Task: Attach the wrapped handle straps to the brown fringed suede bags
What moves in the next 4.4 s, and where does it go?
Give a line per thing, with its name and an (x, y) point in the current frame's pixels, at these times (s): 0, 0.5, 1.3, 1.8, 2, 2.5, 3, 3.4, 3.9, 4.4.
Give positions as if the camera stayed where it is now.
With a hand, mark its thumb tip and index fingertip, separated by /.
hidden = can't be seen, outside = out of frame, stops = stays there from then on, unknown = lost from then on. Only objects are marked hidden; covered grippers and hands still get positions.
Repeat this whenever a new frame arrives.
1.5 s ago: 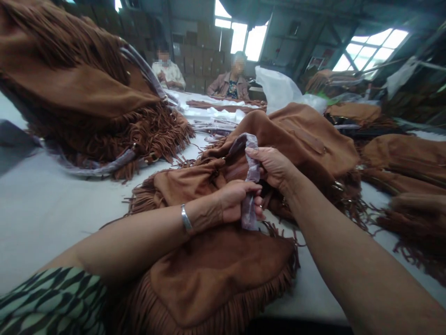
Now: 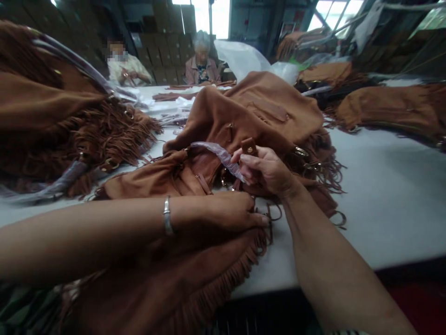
brown fringed suede bag: (178, 251) (165, 262) (152, 232) (149, 250) (149, 254) (143, 236) (144, 241) (144, 236) (146, 239) (151, 242)
plastic-wrapped handle strap: (231, 165) (235, 171) (216, 156) (210, 160) (208, 160) (206, 159) (211, 160) (212, 160) (210, 160) (221, 172)
left hand: (270, 218)/(248, 220) (263, 216)/(257, 217) (225, 184)/(215, 178) (228, 201)/(206, 184) (225, 194)/(211, 183) (205, 177)/(222, 180) (203, 169)/(218, 180) (199, 163)/(216, 178) (206, 164)/(221, 183) (203, 163)/(215, 180)
right hand: (243, 154)/(236, 160) (272, 131)/(259, 161) (230, 158)/(237, 160) (225, 167)/(229, 175) (225, 164)/(228, 175) (228, 152)/(222, 164) (225, 153)/(226, 166) (223, 159)/(224, 171) (222, 166)/(223, 177) (240, 146)/(237, 159)

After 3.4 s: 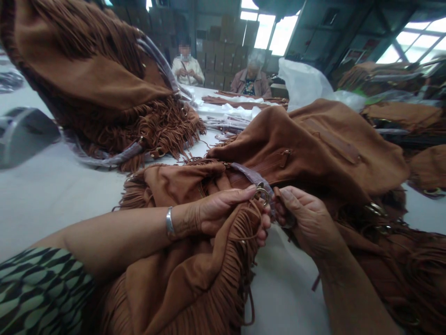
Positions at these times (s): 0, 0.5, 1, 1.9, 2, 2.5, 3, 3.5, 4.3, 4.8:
brown fringed suede bag: (188, 249) (189, 253) (192, 257) (189, 249) (188, 249) (197, 251) (196, 256) (198, 259) (201, 258) (199, 250)
plastic-wrapped handle strap: (265, 186) (264, 186) (274, 203) (271, 196) (270, 195) (274, 196) (278, 202) (286, 206) (274, 201) (275, 192)
left hand: (256, 188)/(270, 211) (260, 189)/(277, 219) (256, 187)/(268, 212) (254, 185)/(268, 208) (259, 189)/(268, 209) (266, 201)/(270, 219) (266, 197)/(270, 217) (266, 198)/(268, 214) (266, 199)/(265, 212) (259, 189)/(265, 207)
right hand: (280, 191)/(276, 203) (278, 198)/(273, 208) (308, 184)/(298, 197) (282, 188)/(284, 185) (278, 192)/(283, 187) (272, 215)/(273, 223) (288, 217)/(285, 224) (299, 205)/(288, 198) (274, 220)/(283, 225) (273, 208)/(280, 204)

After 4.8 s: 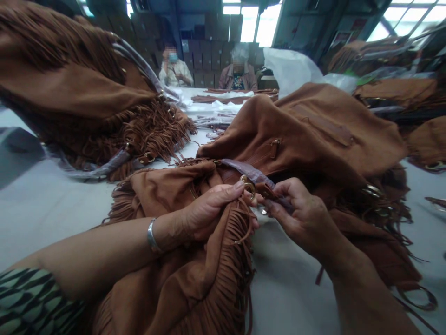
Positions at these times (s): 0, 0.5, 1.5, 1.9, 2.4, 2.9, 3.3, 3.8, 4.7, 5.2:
brown fringed suede bag: (183, 256) (186, 256) (178, 257) (165, 254) (172, 260) (181, 253) (177, 257) (180, 269) (183, 267) (184, 268)
plastic-wrapped handle strap: (266, 184) (285, 191) (304, 201) (270, 203) (275, 208) (275, 218) (268, 197) (272, 203) stops
left hand: (246, 183)/(256, 201) (254, 197)/(259, 213) (251, 200)/(265, 218) (238, 173)/(262, 185) (246, 186)/(256, 203) (248, 182)/(258, 202) (246, 186)/(257, 208) (257, 199)/(259, 221) (256, 204)/(260, 228) (258, 210)/(259, 237)
right hand: (266, 202)/(272, 197) (322, 167)/(327, 173) (353, 192)/(346, 175) (280, 169)/(285, 146) (263, 195)/(254, 180) (271, 194)/(263, 203) (268, 211)/(261, 216) (266, 224)/(259, 233) (269, 227)/(276, 243) (267, 233)/(270, 250)

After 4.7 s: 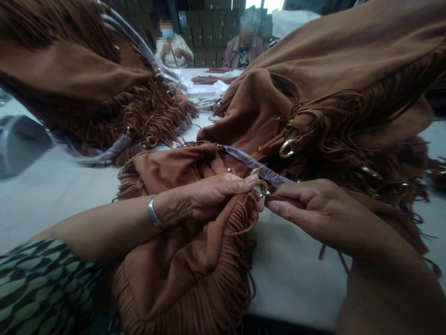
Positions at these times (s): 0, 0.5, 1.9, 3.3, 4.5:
brown fringed suede bag: (187, 237) (188, 238) (178, 257) (185, 251) (185, 248)
plastic-wrapped handle strap: (279, 181) (277, 181) (260, 178) (252, 175) (259, 176)
left hand: (259, 180)/(263, 203) (261, 185)/(261, 212) (268, 187)/(260, 202) (252, 185)/(241, 180) (249, 191)/(242, 182)
right hand: (272, 203)/(278, 218) (269, 208)/(273, 224) (263, 186)/(264, 195) (255, 196)/(267, 215) (255, 195)/(260, 209)

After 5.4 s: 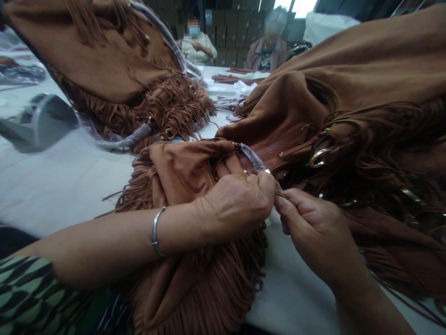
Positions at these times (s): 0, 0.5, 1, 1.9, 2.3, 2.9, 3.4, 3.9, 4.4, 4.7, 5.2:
brown fringed suede bag: (195, 251) (195, 253) (194, 255) (193, 252) (196, 249) (195, 241) (194, 242) (194, 245) (195, 258) (197, 254) (190, 247)
plastic-wrapped handle strap: (268, 176) (274, 178) (271, 174) (275, 175) (279, 177) (287, 179) (283, 182) (278, 182) (278, 185) (284, 189) (267, 187)
left hand: (263, 194)/(258, 190) (265, 194)/(257, 189) (266, 191)/(259, 183) (264, 192)/(259, 187) (267, 205)/(264, 194) (265, 202)/(260, 190) (265, 210)/(279, 194) (270, 217)/(288, 197) (276, 216)/(265, 205) (274, 214)/(261, 205) (271, 226)/(261, 218)
right hand: (276, 197)/(279, 218) (279, 195)/(272, 202) (276, 196)/(269, 190) (281, 195)/(270, 189) (279, 199)/(276, 192) (280, 202)/(278, 208) (281, 205)/(275, 207) (281, 203)/(281, 210) (290, 201)/(296, 219) (289, 209)/(287, 219) (290, 211)/(298, 225)

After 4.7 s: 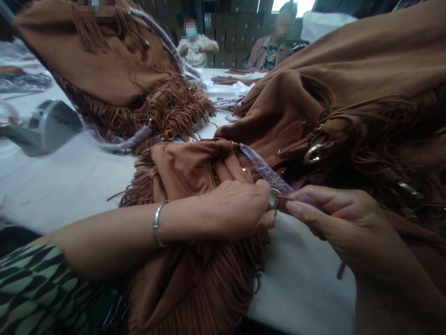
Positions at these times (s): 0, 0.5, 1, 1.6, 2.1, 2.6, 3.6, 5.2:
brown fringed suede bag: (197, 249) (190, 243) (190, 240) (194, 246) (190, 243) (163, 229) (177, 218) (181, 215)
plastic-wrapped handle strap: (280, 184) (264, 183) (266, 189) (271, 186) (266, 178) (255, 215) (246, 195) hidden
left hand: (272, 210)/(259, 202) (268, 221)/(259, 214) (264, 228)/(257, 223) (282, 215)/(264, 204) (272, 203)/(253, 202) (244, 201)/(233, 185) (238, 170)/(232, 176) (246, 174)/(232, 184)
right hand: (285, 203)/(284, 214) (286, 206)/(295, 219) (283, 209)/(287, 221) (292, 198)/(297, 212) (277, 189)/(292, 210) (248, 192)/(272, 213) (237, 162)/(245, 175) unknown

